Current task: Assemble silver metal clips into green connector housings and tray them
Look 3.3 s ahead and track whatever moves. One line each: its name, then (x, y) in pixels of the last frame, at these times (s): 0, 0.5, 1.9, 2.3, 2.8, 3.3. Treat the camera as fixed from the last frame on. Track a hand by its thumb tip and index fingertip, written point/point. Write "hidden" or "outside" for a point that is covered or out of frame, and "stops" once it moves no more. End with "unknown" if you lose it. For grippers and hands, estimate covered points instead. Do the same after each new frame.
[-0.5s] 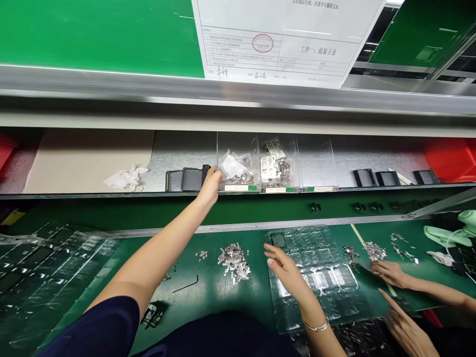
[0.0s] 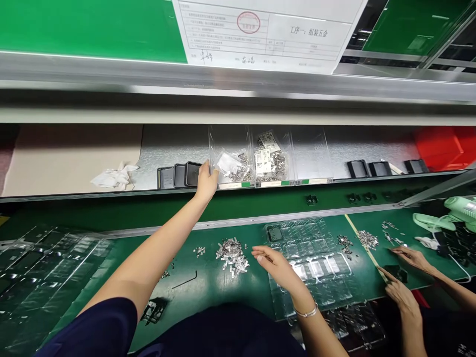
handful of silver metal clips: hidden hidden hidden (228, 169) (234, 162) (247, 167)
left hand: (219, 170)/(217, 163) (226, 162)/(230, 161) (224, 158)/(226, 159) (225, 159)/(226, 158) (233, 148)/(232, 143) (221, 163)/(224, 157)
right hand: (258, 257)/(251, 250) (268, 230)/(261, 222) (219, 184)/(226, 186) (222, 173)/(231, 174) (235, 154)/(236, 157) (250, 143)/(250, 157)

